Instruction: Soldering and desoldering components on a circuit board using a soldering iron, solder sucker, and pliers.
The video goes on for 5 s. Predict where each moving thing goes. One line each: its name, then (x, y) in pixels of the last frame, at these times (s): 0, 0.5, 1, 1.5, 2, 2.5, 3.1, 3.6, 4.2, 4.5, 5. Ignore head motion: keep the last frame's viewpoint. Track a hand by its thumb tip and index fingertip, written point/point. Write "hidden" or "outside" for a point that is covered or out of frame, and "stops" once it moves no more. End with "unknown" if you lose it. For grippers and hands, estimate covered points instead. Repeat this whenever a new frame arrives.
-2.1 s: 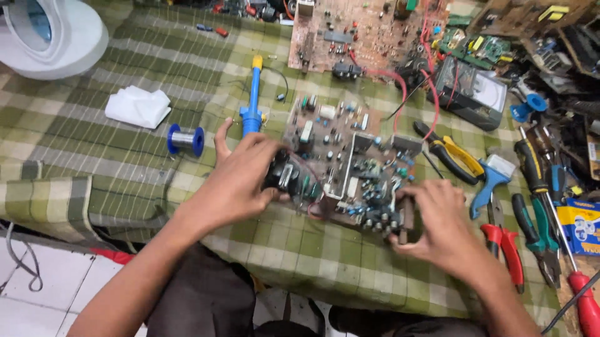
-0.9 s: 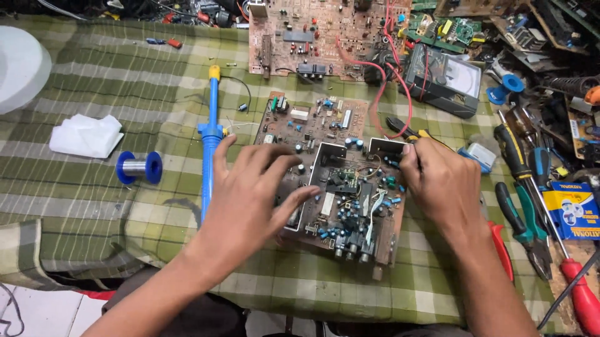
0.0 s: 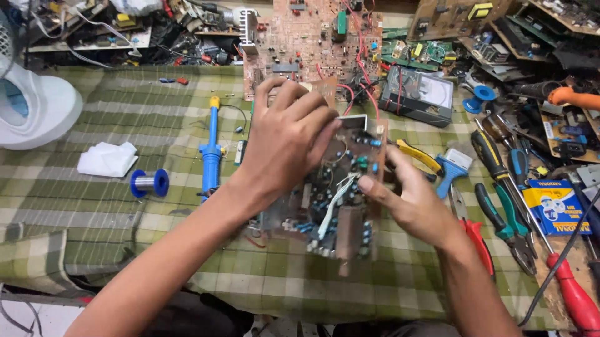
green-backed circuit board: (319, 183) (341, 125) (295, 172) (296, 145) (304, 163) (314, 166) (290, 169) (292, 168) (289, 170) (284, 165) (289, 172)
left hand: (341, 121)/(331, 116) (302, 135)/(309, 128) (263, 223)/(247, 197) (265, 213)/(274, 203) (248, 140)/(222, 115) (253, 140)/(242, 152) (223, 180)/(204, 203) (226, 178)/(202, 162) (330, 203)/(348, 180) (340, 214)/(328, 157) (288, 205)/(272, 165)
right hand: (364, 182)/(358, 150) (377, 168)/(373, 122) (328, 234)/(309, 212) (329, 197)/(311, 187) (410, 202)/(315, 192) (355, 221)/(367, 201) (353, 173)/(352, 150) (359, 224)/(361, 200) (369, 213)/(365, 183) (412, 185)/(416, 170) (357, 205)/(358, 201)

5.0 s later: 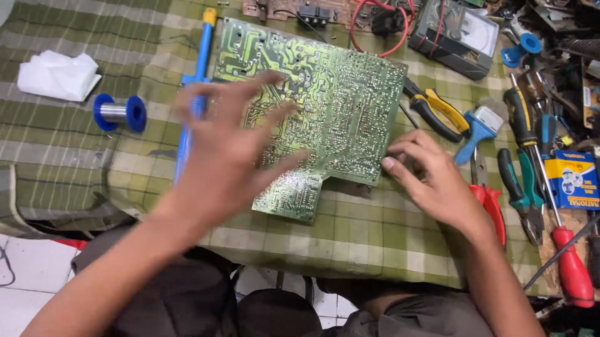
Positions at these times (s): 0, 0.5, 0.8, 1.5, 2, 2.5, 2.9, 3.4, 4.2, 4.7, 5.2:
blue spool of solder wire: (119, 112) (119, 112) (108, 117) (317, 189) (308, 165) (291, 167) (280, 164) (291, 168) (302, 179) stops
orange-handled soldering iron: outside outside outside outside outside outside (579, 125) (534, 209) (359, 233) (360, 230) (351, 228)
left hand: (309, 158)/(294, 104) (136, 139)/(98, 93) (141, 132)/(98, 106) (326, 206)/(328, 194) (309, 178)/(314, 144) (309, 180)/(300, 156) (303, 185)/(293, 155) (297, 177)/(300, 145) (304, 189)/(312, 158) stops
right hand: (387, 163)/(384, 158) (392, 151)/(390, 147) (417, 145)/(415, 142) (349, 180)/(337, 157) (486, 135)/(488, 139) outside outside (527, 261)/(499, 255) (387, 276)/(399, 282) (387, 276)/(400, 283) (382, 273)/(395, 281)

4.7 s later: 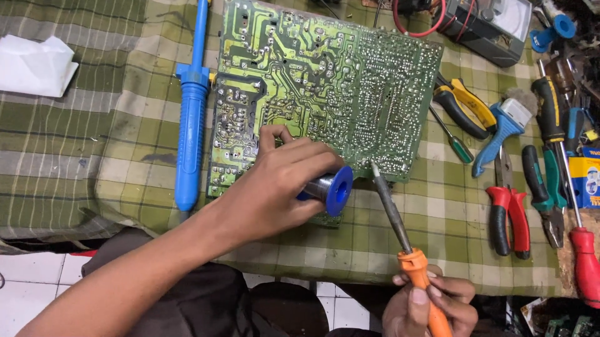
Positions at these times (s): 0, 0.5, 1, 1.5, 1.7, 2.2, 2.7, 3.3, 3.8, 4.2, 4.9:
blue spool of solder wire: (326, 188) (328, 189) (328, 188) (330, 190) (331, 191) (330, 191) (330, 191) (331, 194) (331, 194) (331, 193) (277, 151)
orange-handled soldering iron: (413, 264) (404, 264) (396, 262) (392, 263) (388, 266) (380, 273) (373, 280) (366, 285) (368, 293) stops
left hand: (330, 201)/(345, 169) (328, 201)/(345, 169) (328, 200)/(343, 167) (330, 201)/(342, 169) (329, 201)/(343, 169) (330, 204)/(342, 172) (330, 206)/(344, 171) (333, 206)/(344, 175) (331, 208)/(344, 175) (333, 206)/(344, 176) (300, 159)/(296, 137)
right hand: (421, 292)/(433, 298) (417, 291)/(429, 297) (407, 290)/(419, 299) (398, 290)/(408, 301) (391, 290)/(401, 301) (378, 292)/(389, 300) (368, 290)/(378, 299) (359, 289)/(368, 298) stops

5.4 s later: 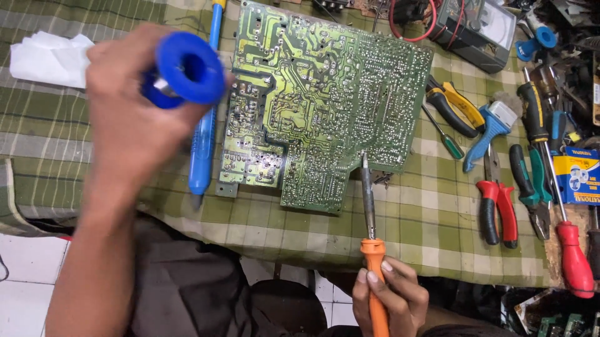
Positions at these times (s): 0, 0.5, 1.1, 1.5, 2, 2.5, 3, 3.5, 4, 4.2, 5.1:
blue spool of solder wire: (180, 75) (113, 73) (121, 92) stops
orange-handled soldering iron: (373, 251) (377, 250) (388, 252) (521, 260) outside (567, 230) (468, 235) (584, 237) (424, 262) (403, 252) (387, 247)
blue solder sucker: (206, 112) (206, 112) (206, 112) (206, 97) (172, 52) (352, 256) (349, 279) (374, 274) (397, 10) (382, 22) (365, 30)
left hand: (238, 75)/(202, 65) (157, 82)/(131, 71) (169, 92)/(127, 60) (215, 113)/(190, 122) (206, 101)/(165, 70) (331, 232)/(338, 236) (356, 255)/(334, 268) (406, 311)/(361, 254) (443, 29)/(400, 72) (391, 9)/(385, 62) (366, 4)/(373, 45)
right hand: (363, 269)/(370, 276) (369, 272)/(377, 279) (384, 275)/(395, 282) (544, 302)/(543, 299) outside/(598, 261) outside/(560, 292) (469, 296)/(465, 303) (593, 313)/(552, 279) (438, 305)/(450, 283) (414, 289)/(423, 278) (390, 281)/(398, 272)

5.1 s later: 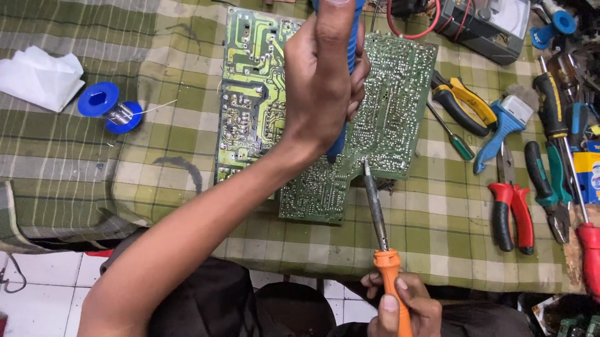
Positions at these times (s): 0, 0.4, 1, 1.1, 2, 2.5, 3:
orange-handled soldering iron: (387, 262) (383, 263) (378, 264) stops
blue solder sucker: (345, 42) (347, 46) (341, 47) (340, 47) (343, 50) (343, 56) (352, 68)
left hand: (339, 18)/(358, 55) (339, 17)/(356, 54) (337, 20)/(352, 58) (336, 17)/(351, 58) (321, 31)/(358, 67) (318, 53)/(361, 80) (339, 62)/(370, 91)
right hand: (390, 299)/(400, 288) (384, 298)/(391, 293) (374, 297)/(381, 295) (374, 297)/(381, 296) (374, 299)/(380, 294) (372, 297)/(379, 297) (370, 297)/(376, 297)

